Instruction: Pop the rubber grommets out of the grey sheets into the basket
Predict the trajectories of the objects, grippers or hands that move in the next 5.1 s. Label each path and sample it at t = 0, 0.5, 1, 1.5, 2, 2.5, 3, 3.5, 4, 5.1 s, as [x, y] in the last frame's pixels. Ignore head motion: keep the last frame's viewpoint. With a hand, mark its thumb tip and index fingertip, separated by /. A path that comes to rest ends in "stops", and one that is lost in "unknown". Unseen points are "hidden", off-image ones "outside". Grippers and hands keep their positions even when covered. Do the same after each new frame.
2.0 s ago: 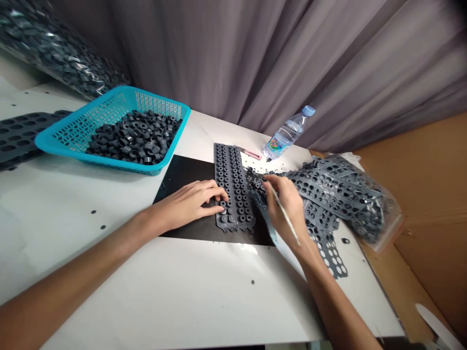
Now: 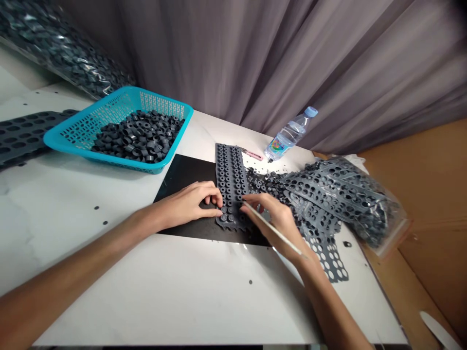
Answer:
white pen-shaped tool: [273, 228] [262, 245] [255, 250] [285, 220] [267, 238] [265, 242] [255, 252] [286, 223] [274, 247] [270, 256]
left hand: [222, 213]/[219, 207] [223, 212]/[219, 208] [223, 212]/[218, 207] [223, 212]/[218, 209] [219, 205]/[224, 206] [224, 211]/[225, 207] [223, 210]/[222, 209] [227, 209]/[223, 210] [226, 218]/[223, 216] [225, 218]/[225, 217]
right hand: [248, 207]/[245, 199] [228, 222]/[229, 218] [226, 217]/[223, 211] [266, 196]/[267, 192] [239, 216]/[238, 212] [234, 223]/[236, 218] [230, 217]/[230, 210] [276, 196]/[276, 190] [238, 228]/[238, 221] [237, 227]/[242, 226]

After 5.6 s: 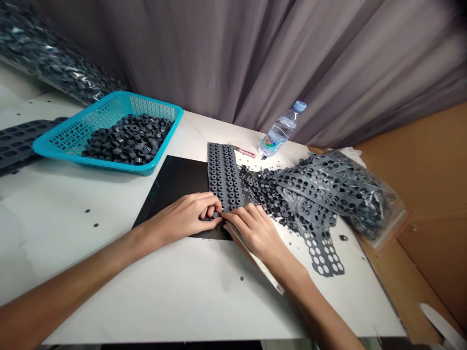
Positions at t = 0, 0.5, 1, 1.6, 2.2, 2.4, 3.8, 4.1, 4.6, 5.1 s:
white pen-shaped tool: [255, 258] [266, 238] [266, 245] [260, 253] [261, 253] [258, 254] [261, 254] [256, 256] [248, 258] [262, 252]
right hand: [225, 223]/[224, 216] [254, 200]/[254, 190] [236, 222]/[235, 217] [227, 223]/[229, 222] [226, 226]/[229, 222] [225, 225]/[226, 216] [227, 228]/[231, 225] [227, 229]/[225, 217] [226, 221]/[224, 212] [232, 225]/[232, 222]

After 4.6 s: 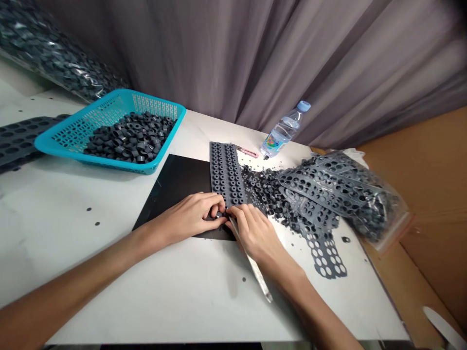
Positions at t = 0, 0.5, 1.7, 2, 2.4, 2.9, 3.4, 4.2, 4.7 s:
white pen-shaped tool: [251, 259] [266, 253] [265, 242] [281, 231] [260, 252] [257, 252] [250, 259] [260, 253] [258, 257]
right hand: [229, 221]/[227, 212] [236, 225]/[235, 222] [255, 204]/[256, 195] [266, 200]/[269, 188] [227, 228]/[229, 224] [224, 227]/[225, 222] [225, 219]/[223, 213] [226, 229]/[229, 225] [227, 228]/[227, 227]

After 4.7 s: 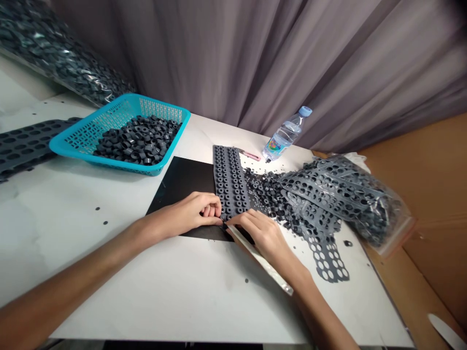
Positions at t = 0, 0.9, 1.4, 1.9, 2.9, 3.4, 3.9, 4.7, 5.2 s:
grey rubber grommet sheet: [231, 187] [230, 186] [231, 187] [231, 187] [273, 125] [327, 96] [272, 141] [217, 185] [219, 202]
white pen-shaped tool: [260, 259] [250, 262] [271, 243] [279, 240] [299, 233] [297, 217] [294, 232] [271, 259] [283, 241]
left hand: [224, 221]/[216, 217] [225, 222]/[216, 218] [226, 222]/[217, 219] [223, 223]/[223, 217] [295, 94]/[293, 94] [365, 7]/[355, 15] unknown
right hand: [230, 229]/[229, 228] [231, 220]/[228, 214] [251, 212]/[249, 206] [256, 210]/[250, 210] [284, 197]/[277, 197] [288, 191]/[297, 182] [275, 204]/[267, 207] [263, 224]/[265, 231] [273, 213]/[269, 213]

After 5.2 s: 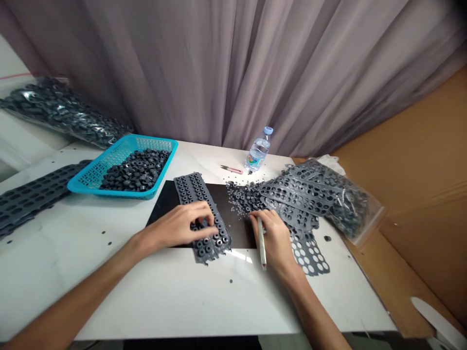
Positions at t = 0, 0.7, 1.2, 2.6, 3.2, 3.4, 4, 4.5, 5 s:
grey rubber grommet sheet: [201, 214] [200, 213] [199, 206] stops
white pen-shaped tool: [261, 242] [259, 238] [298, 230] [248, 244] [248, 248] [246, 252] [256, 237] [255, 233] [255, 238]
small black rubber grommet: hidden hidden hidden hidden hidden [212, 237] [207, 218] [207, 219] [183, 187]
left hand: [213, 231]/[210, 227] [198, 200]/[192, 182] [201, 192]/[203, 184] [208, 239]/[211, 238] [209, 240]/[214, 236] [209, 236]/[211, 238] [207, 215]/[213, 213] [206, 215]/[216, 215] [179, 185]/[188, 183]
right hand: [250, 218]/[249, 219] [252, 215]/[252, 218] [285, 203]/[282, 202] [222, 239]/[224, 240] [223, 242]/[223, 244] [223, 244]/[224, 248] [231, 221]/[232, 224] [230, 221]/[230, 227] [230, 220]/[229, 223]

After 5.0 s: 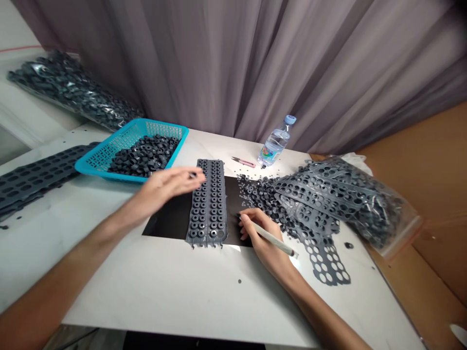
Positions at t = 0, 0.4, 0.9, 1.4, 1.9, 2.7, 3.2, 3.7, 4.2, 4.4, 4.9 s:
white pen-shaped tool: [269, 237] [267, 242] [257, 248] [254, 250] [257, 249] [255, 244] [254, 246] [253, 254] [257, 237] [257, 237] [254, 248]
small black rubber grommet: [193, 176] [141, 144] hidden hidden hidden hidden hidden hidden hidden hidden hidden
left hand: [189, 173]/[199, 171] [149, 152]/[152, 144] [211, 221]/[210, 222] [213, 235]/[216, 233] [214, 235]/[218, 233] [211, 230]/[218, 230] [213, 232]/[218, 229] [214, 228]/[219, 228] [212, 231]/[219, 230] [214, 231]/[219, 230] [208, 206]/[210, 206]
right hand: [242, 216]/[240, 218] [237, 222]/[237, 225] [226, 238]/[225, 240] [225, 238]/[224, 242] [226, 237]/[226, 240] [225, 230]/[226, 236] [225, 232]/[225, 237] [224, 235]/[225, 241] [225, 231]/[228, 233] [225, 230]/[228, 233] [224, 235]/[228, 243]

